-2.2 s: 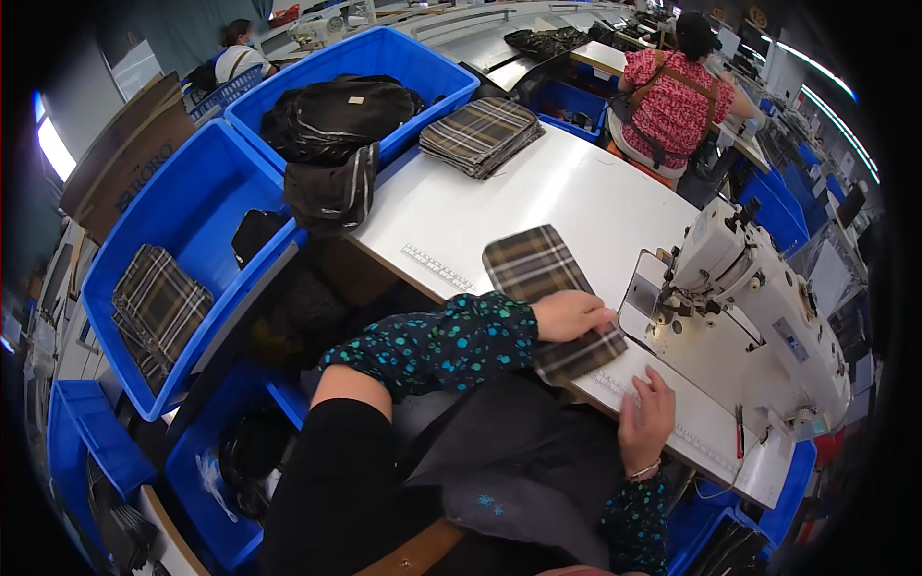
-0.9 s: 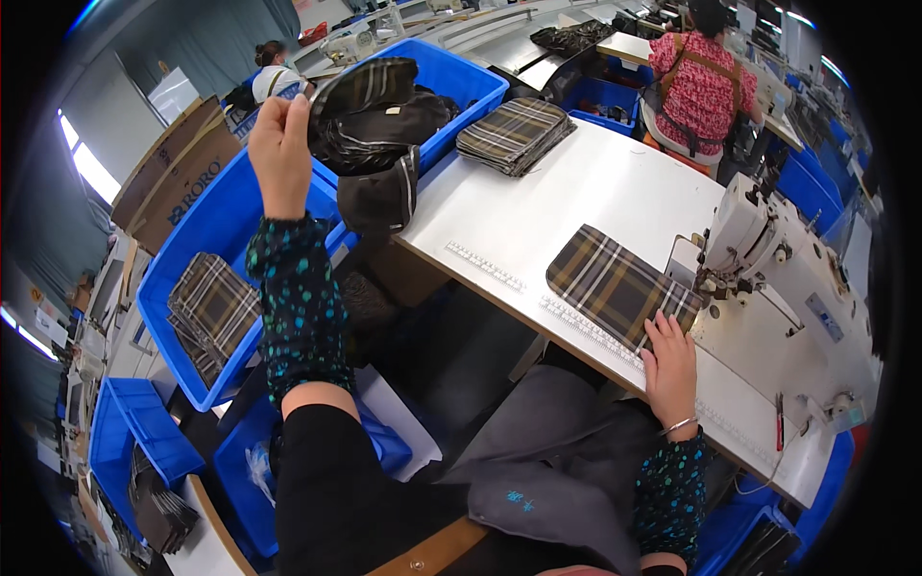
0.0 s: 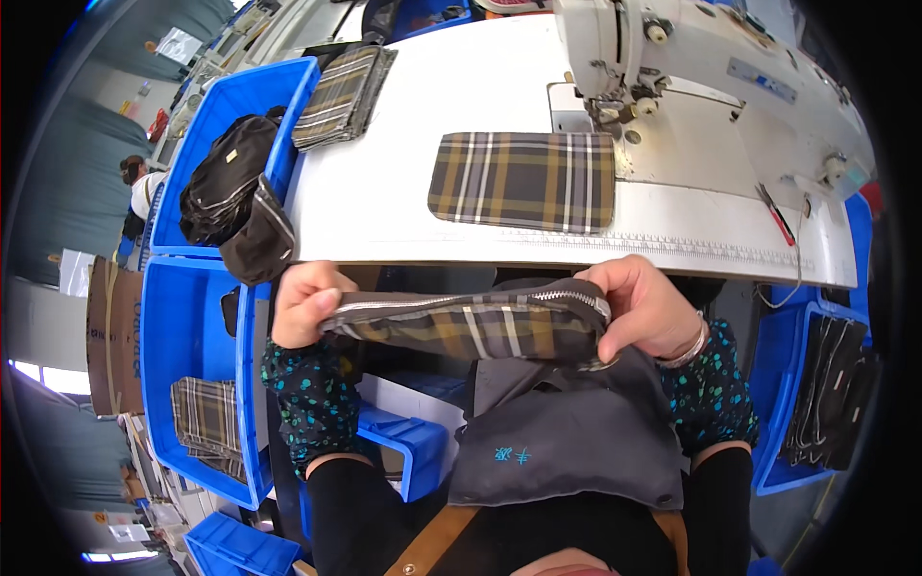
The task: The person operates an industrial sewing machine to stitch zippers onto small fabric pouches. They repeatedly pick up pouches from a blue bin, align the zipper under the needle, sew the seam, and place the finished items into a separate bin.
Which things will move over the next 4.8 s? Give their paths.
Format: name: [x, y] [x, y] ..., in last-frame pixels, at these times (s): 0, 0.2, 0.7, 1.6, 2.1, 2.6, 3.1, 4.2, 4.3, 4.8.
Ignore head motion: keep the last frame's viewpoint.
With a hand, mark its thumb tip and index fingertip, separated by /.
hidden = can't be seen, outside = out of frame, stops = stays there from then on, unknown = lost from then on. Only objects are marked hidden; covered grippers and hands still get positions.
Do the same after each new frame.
dark zippered pouch piece with plaid front: [464, 324] [518, 343] [550, 372] [513, 165] [503, 170] [505, 160] [511, 162] [518, 166] stops
left hand: [328, 295]/[325, 307] [475, 321]/[495, 330] [531, 398]/[534, 382] [445, 159]/[448, 137] [558, 141]/[508, 150] [570, 157]/[567, 147] [563, 155]/[553, 147] [574, 158]/[564, 152] [578, 150]/[569, 140] [573, 154]/[563, 147]
right hand: [588, 358]/[583, 320] [563, 349]/[570, 344] [575, 385]/[583, 375] [605, 209]/[593, 200] [587, 220]/[579, 209] [585, 232]/[583, 218] [601, 193]/[597, 174] [602, 210]/[597, 191] stops

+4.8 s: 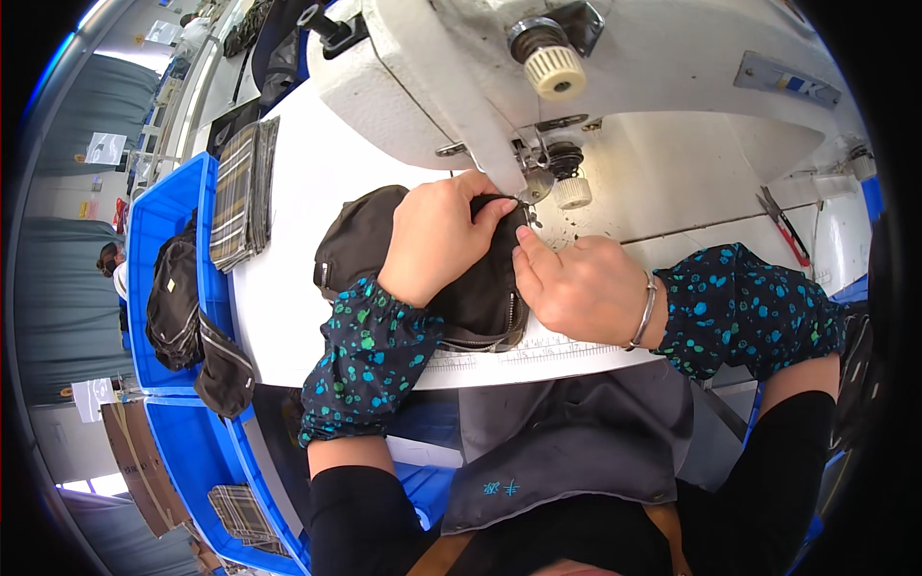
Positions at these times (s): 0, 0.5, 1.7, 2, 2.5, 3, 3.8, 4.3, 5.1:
plaid fabric panel: hidden hidden hidden hidden [417, 267] [397, 280] [397, 292] [393, 276] [393, 269]
dark zippered pouch piece with plaid front: [422, 266] [424, 266] [430, 249] [429, 247] [418, 239] [415, 233] [419, 240] [416, 219] [412, 212]
left hand: [498, 208]/[484, 199] [491, 207]/[475, 199] [498, 169]/[486, 148] [499, 168]/[485, 148] [521, 273]/[509, 219] [495, 272]/[508, 234] [508, 277]/[521, 234] [500, 250]/[515, 216] [506, 231]/[518, 191]
right hand: [543, 285]/[537, 259] [543, 289]/[537, 261] [548, 242]/[532, 215] [549, 240]/[531, 213] [543, 224]/[544, 219] [539, 290]/[540, 267] [550, 307]/[538, 277] [555, 282]/[540, 250] [550, 268]/[534, 236]

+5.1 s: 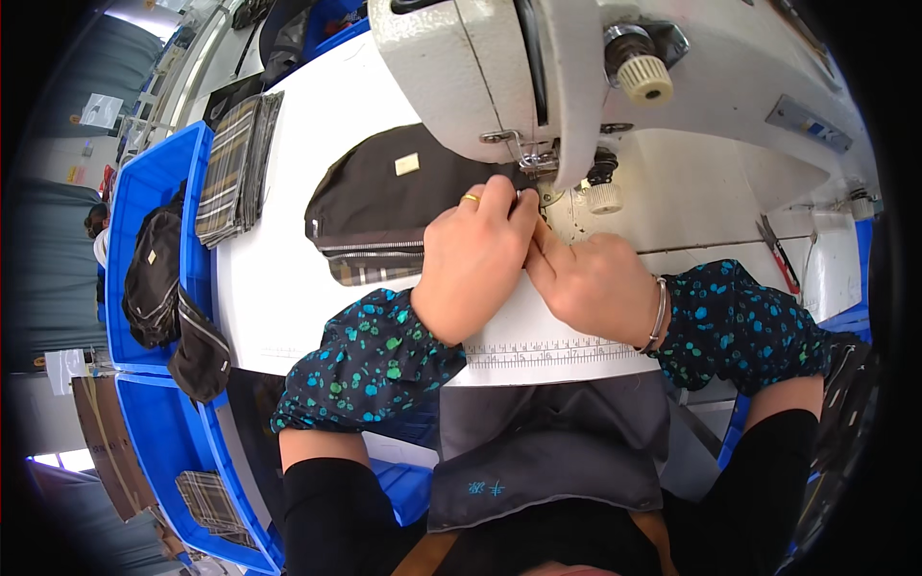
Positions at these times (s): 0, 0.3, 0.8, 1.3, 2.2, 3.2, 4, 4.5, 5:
plaid fabric panel: [392, 259] [387, 247] [384, 248] [380, 251] [451, 326] [499, 311] [502, 276] stops
dark zippered pouch piece with plaid front: [418, 202] [418, 191] [410, 192] [410, 191] [425, 253] [446, 282] [466, 291] [453, 284] [453, 278]
left hand: [511, 232]/[528, 193] [511, 226]/[521, 194] [502, 243]/[517, 221] [503, 232]/[522, 212] [510, 229]/[506, 207] [488, 212]/[470, 214] [495, 282]/[532, 246] [488, 280]/[521, 253] [503, 274]/[534, 240]
right hand: [552, 273]/[540, 240] [549, 261]/[539, 226] [548, 280]/[540, 258] [545, 271]/[539, 247] [542, 259]/[540, 243] [553, 250]/[559, 243] [539, 327]/[549, 318] [555, 336]/[557, 317] [559, 330]/[556, 307]

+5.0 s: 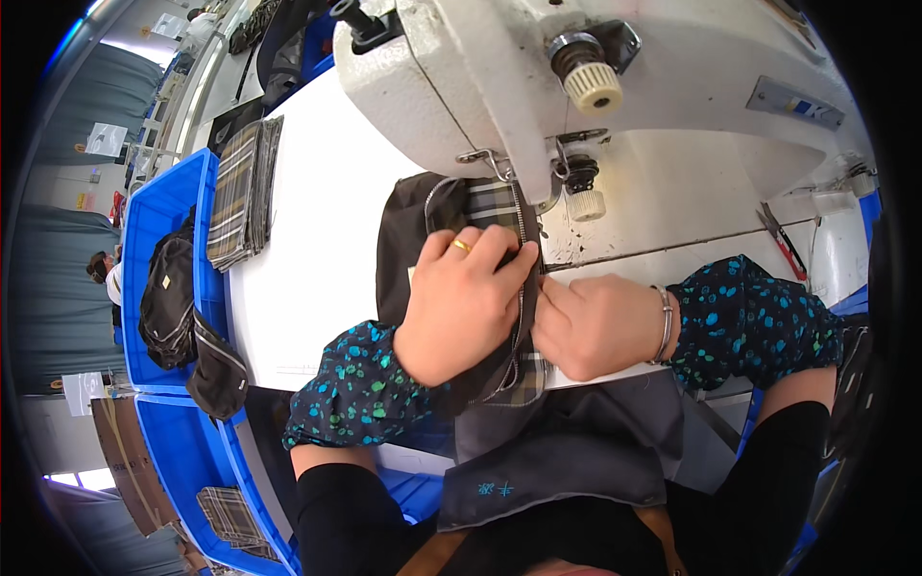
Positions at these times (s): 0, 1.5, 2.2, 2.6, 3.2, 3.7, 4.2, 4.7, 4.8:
plaid fabric panel: [497, 288] [478, 229] [481, 225] [480, 220] [486, 227] [490, 232] [488, 208] [490, 208] [497, 212]
dark zippered pouch piece with plaid front: [455, 291] [448, 234] [448, 233] [452, 232] [442, 206] [429, 189] [439, 199] stops
left hand: [504, 284]/[532, 248] [512, 240]/[527, 220] [493, 237]/[511, 218] [512, 271]/[527, 250] [505, 232]/[521, 207] [457, 185]/[442, 182] [504, 259]/[524, 250] [492, 240]/[518, 210] [491, 243]/[508, 205]
right hand: [562, 335]/[559, 313] [553, 294]/[552, 273] [549, 309]/[548, 278] [556, 321]/[554, 298] [552, 287]/[549, 263] [536, 253]/[539, 238] [554, 240]/[553, 238] [551, 230]/[552, 223] [553, 226]/[552, 217]

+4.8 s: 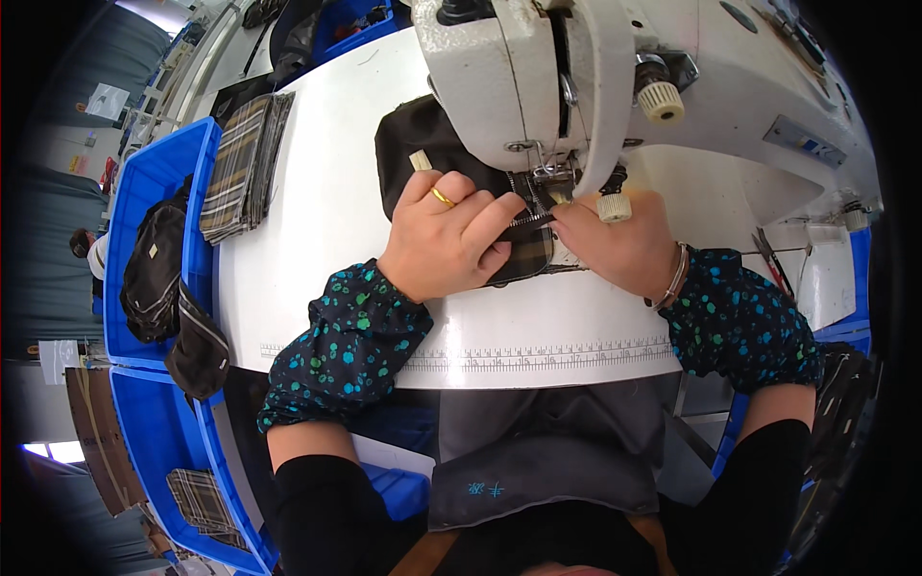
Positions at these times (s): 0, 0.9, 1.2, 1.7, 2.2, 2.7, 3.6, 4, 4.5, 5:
plaid fabric panel: [507, 209] [506, 211] [500, 206] [500, 211] [502, 205] [475, 192] [423, 170] [415, 164] [417, 169] hidden
dark zippered pouch piece with plaid front: [454, 184] [442, 206] [450, 208] [455, 211] [457, 209] [444, 190] [435, 216] [430, 218] [433, 226] [433, 227]
left hand: [497, 239]/[520, 203] [481, 288]/[518, 246] [505, 286]/[538, 251] [509, 288]/[537, 253] [516, 286]/[533, 256] [501, 237]/[526, 206] [522, 253]/[527, 210] [501, 248]/[513, 214] [509, 240]/[521, 207] [507, 244]/[524, 208]
right hand: [559, 229]/[559, 220] [564, 290]/[556, 261] [550, 305]/[545, 291] [557, 305]/[565, 301] [552, 304]/[558, 300] [552, 255]/[550, 247] [554, 245]/[554, 241] [551, 254]/[555, 244] [540, 272]/[536, 257] [536, 305]/[512, 276]

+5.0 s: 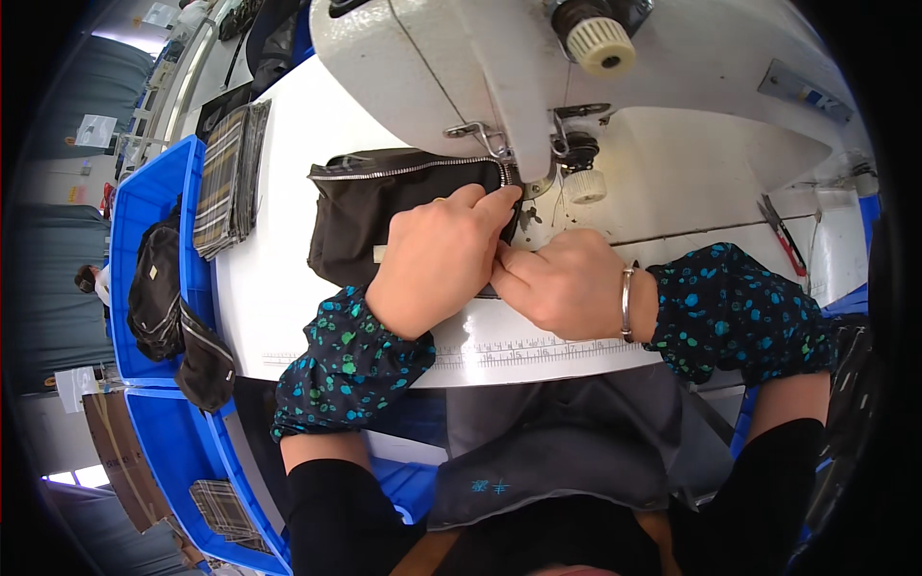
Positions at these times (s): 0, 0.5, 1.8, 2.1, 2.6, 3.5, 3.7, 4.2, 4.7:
dark zippered pouch piece with plaid front: [412, 222] [411, 223] [410, 217] [407, 213] [412, 224] [400, 203] [401, 203] [400, 199] [396, 183]
left hand: [491, 232]/[506, 192] [493, 227]/[501, 203] [498, 227]/[515, 193] [488, 231]/[504, 200] [504, 250]/[518, 229] [487, 218]/[503, 198] [488, 220]/[503, 198] [491, 226]/[508, 199] [490, 211]/[504, 181]
right hand: [527, 293]/[499, 265] [524, 291]/[508, 265] [545, 264]/[537, 239] [543, 258]/[532, 230] [550, 297]/[541, 264] [545, 261]/[531, 226] [545, 265]/[530, 228] [546, 282]/[534, 248] [545, 283]/[533, 250]

